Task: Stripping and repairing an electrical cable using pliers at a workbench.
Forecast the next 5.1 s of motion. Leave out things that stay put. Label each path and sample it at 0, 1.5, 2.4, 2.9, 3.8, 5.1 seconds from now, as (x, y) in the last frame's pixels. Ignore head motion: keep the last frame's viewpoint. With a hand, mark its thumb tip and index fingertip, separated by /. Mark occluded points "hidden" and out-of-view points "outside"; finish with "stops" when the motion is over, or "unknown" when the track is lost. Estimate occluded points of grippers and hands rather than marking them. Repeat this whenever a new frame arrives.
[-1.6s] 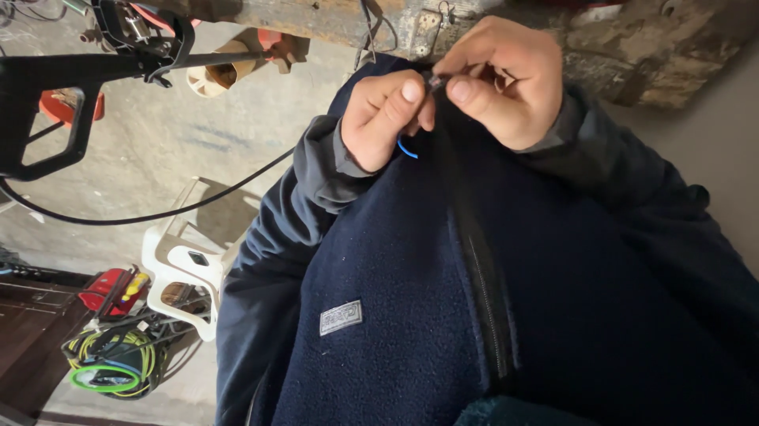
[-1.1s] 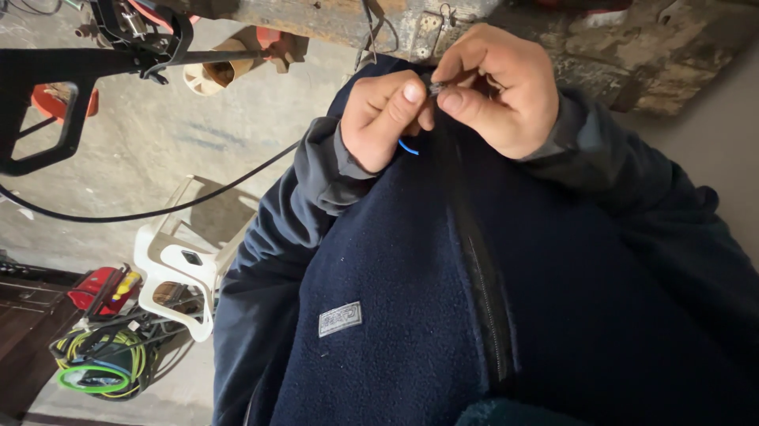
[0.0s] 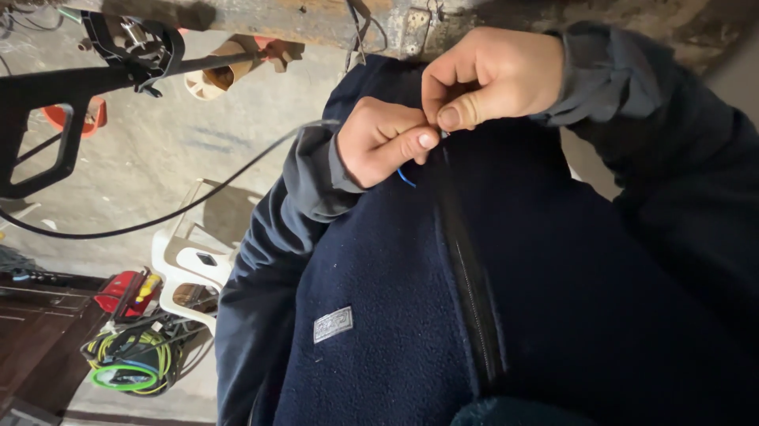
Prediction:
black electrical cable: (237, 174) (234, 175) (207, 159) (204, 121) (222, 164) (228, 193)
left hand: (433, 137)/(427, 153) (403, 91)/(422, 103) (416, 112)/(409, 90) (419, 108)/(409, 92) (403, 86)/(395, 74) (381, 59)/(403, 107)
right hand: (442, 127)/(440, 127) (416, 67)/(391, 68) (424, 96)/(420, 80) (440, 89)/(439, 79) (422, 79)/(420, 67) (419, 57)/(402, 56)

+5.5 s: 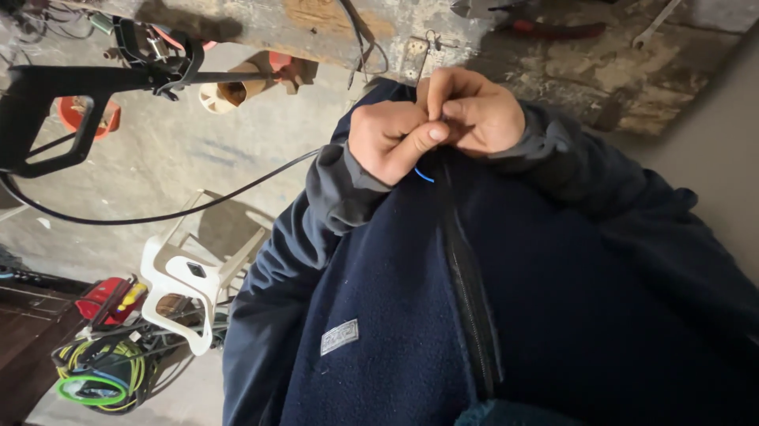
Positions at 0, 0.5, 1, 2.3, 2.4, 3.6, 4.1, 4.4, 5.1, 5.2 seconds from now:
black electrical cable: (255, 183) (259, 180) (245, 200) (229, 187) (229, 188) (233, 148) (237, 137) (236, 190) stops
pliers with red and black handles: (534, 15) (534, 15) hidden (413, 72) (412, 73) (440, 101) (446, 106) (430, 107) (426, 110) (415, 155)
left hand: (443, 128)/(432, 140) (427, 123)/(434, 140) (368, 115)/(382, 141) (380, 117)/(394, 152) (380, 118)/(394, 154) (407, 155)/(405, 156) (416, 147)/(405, 148) (410, 150)/(420, 156) (387, 128)/(406, 159) (388, 116)/(408, 143)
right hand: (451, 105)/(441, 111) (442, 127)/(439, 118) unknown

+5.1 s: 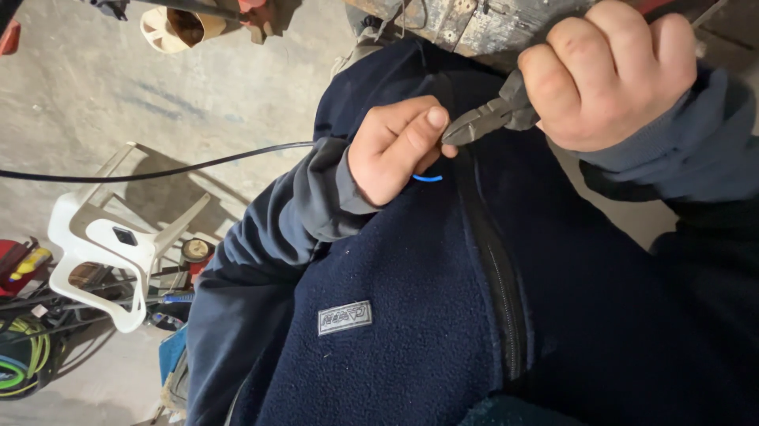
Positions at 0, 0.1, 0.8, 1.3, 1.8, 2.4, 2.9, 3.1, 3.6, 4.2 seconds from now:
black electrical cable: (249, 154) (249, 157) (256, 170) (271, 156) (255, 164) (259, 164) (234, 175) (252, 169) (263, 161) (276, 152)
pliers with red and black handles: (510, 106) (485, 152) (532, 73) (521, 99) (593, 67) (517, 119) (502, 113) (509, 115) (511, 112) (502, 114)
left hand: (438, 114)/(445, 151) (442, 102)/(451, 134) (456, 94)/(465, 67) (476, 127)/(473, 97) (470, 118)/(446, 112) (498, 127)/(519, 97) (509, 125)/(479, 99) (512, 127)/(477, 121) (501, 112)/(476, 112) (477, 129)/(453, 123)
right hand: (548, 58)/(546, 55) (517, 97)/(524, 97) (541, 62)/(565, 22) (519, 70)/(546, 52) (497, 113)/(521, 78) (501, 124)/(501, 91) (486, 121)/(489, 94) (480, 120)/(492, 94) (484, 114)/(495, 89) (485, 126)/(485, 98)

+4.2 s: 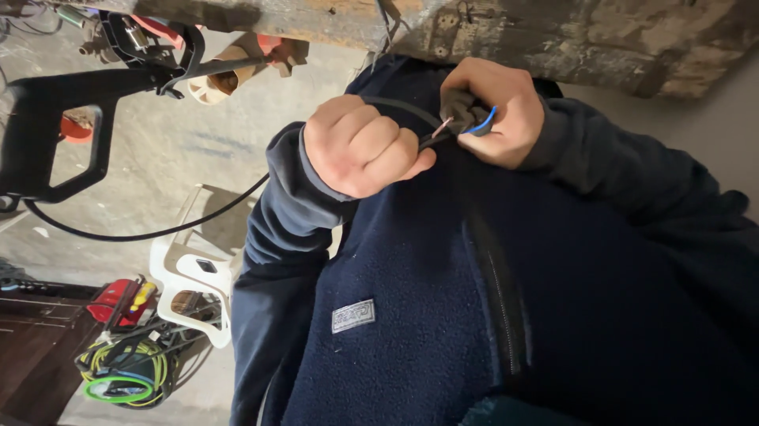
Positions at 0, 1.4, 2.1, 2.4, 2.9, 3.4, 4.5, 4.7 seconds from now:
black electrical cable: (237, 200) (256, 149) (248, 157) (227, 179) (236, 221) (235, 194) (258, 176) (264, 195)
pliers with red and black handles: (464, 114) (469, 120) (478, 102) (514, 41) outside (545, 10) stops
left hand: (428, 138)/(400, 139) (406, 176)/(392, 190) (379, 184)/(366, 186) (378, 168)/(377, 163) (380, 148)/(403, 149) (380, 147)/(400, 157) (393, 119)/(412, 134) (422, 118)/(431, 121)
right hand: (457, 126)/(449, 99) (451, 132)/(449, 102) (467, 118)/(455, 84) (512, 71)/(491, 17) (548, 35)/outside (473, 128)/(468, 63) (467, 100)/(464, 97) (457, 102)/(467, 93)

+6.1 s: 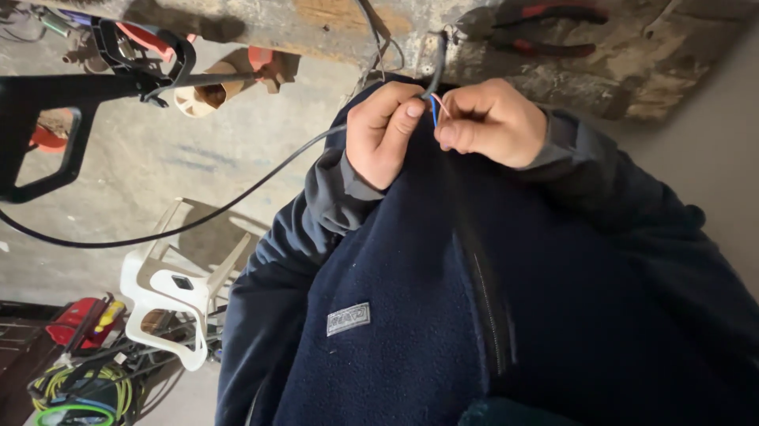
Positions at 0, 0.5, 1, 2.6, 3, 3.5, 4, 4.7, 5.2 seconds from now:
black electrical cable: (261, 181) (269, 177) (272, 191) (241, 170) (249, 152) (245, 166) (252, 178) (265, 173) (243, 205)
pliers with red and black handles: (528, 30) (528, 30) (528, 30) (444, 113) (448, 119) (456, 107) (477, 83) (525, 26) (525, 26)
left hand: (420, 104)/(423, 97) (407, 99)/(419, 87) (428, 121)/(428, 113) (429, 162)/(418, 155) (431, 169)/(427, 161) (428, 178)/(415, 168) (418, 160)/(433, 147) (413, 116)/(411, 115) (412, 103)/(420, 81)
right hand: (443, 127)/(446, 137) (436, 112)/(431, 141) (409, 147)/(429, 141) (467, 109)/(427, 74) (456, 95)/(455, 84) (457, 118)/(448, 100) unknown

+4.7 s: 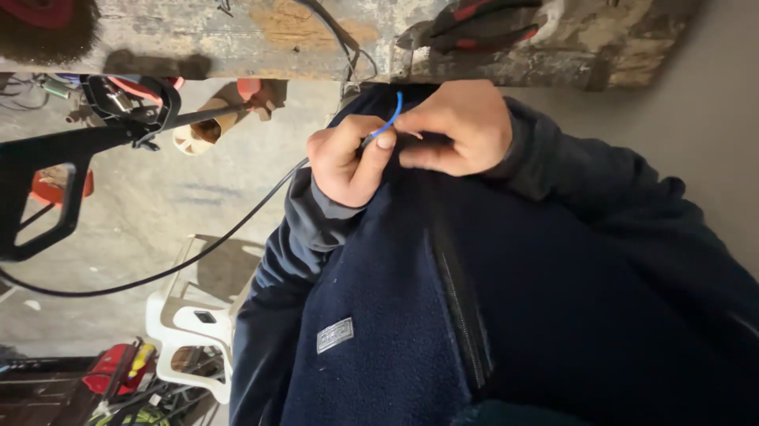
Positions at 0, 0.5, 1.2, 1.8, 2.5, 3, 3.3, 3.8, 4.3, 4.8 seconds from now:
black electrical cable: (255, 209) (239, 243) (221, 276) (177, 316) (237, 266) (259, 270) (250, 275) (193, 291) (199, 286) (229, 233)
pliers with red and black handles: (468, 26) (468, 26) (468, 26) (468, 26) (468, 26) (468, 26) (468, 26) (462, 55) (485, 32) (434, 30)
left hand: (389, 132)/(387, 130) (386, 120)/(390, 98) (380, 121)/(391, 104) (401, 128)/(415, 141) (333, 149)/(358, 150) (351, 149)/(373, 143) (361, 126)/(383, 131) (367, 100)/(383, 115) (363, 112)/(381, 71) (374, 104)/(379, 103)
right hand: (405, 156)/(399, 124) (403, 118)/(420, 108) (428, 103)/(429, 88) (440, 41)/(436, 39) unknown

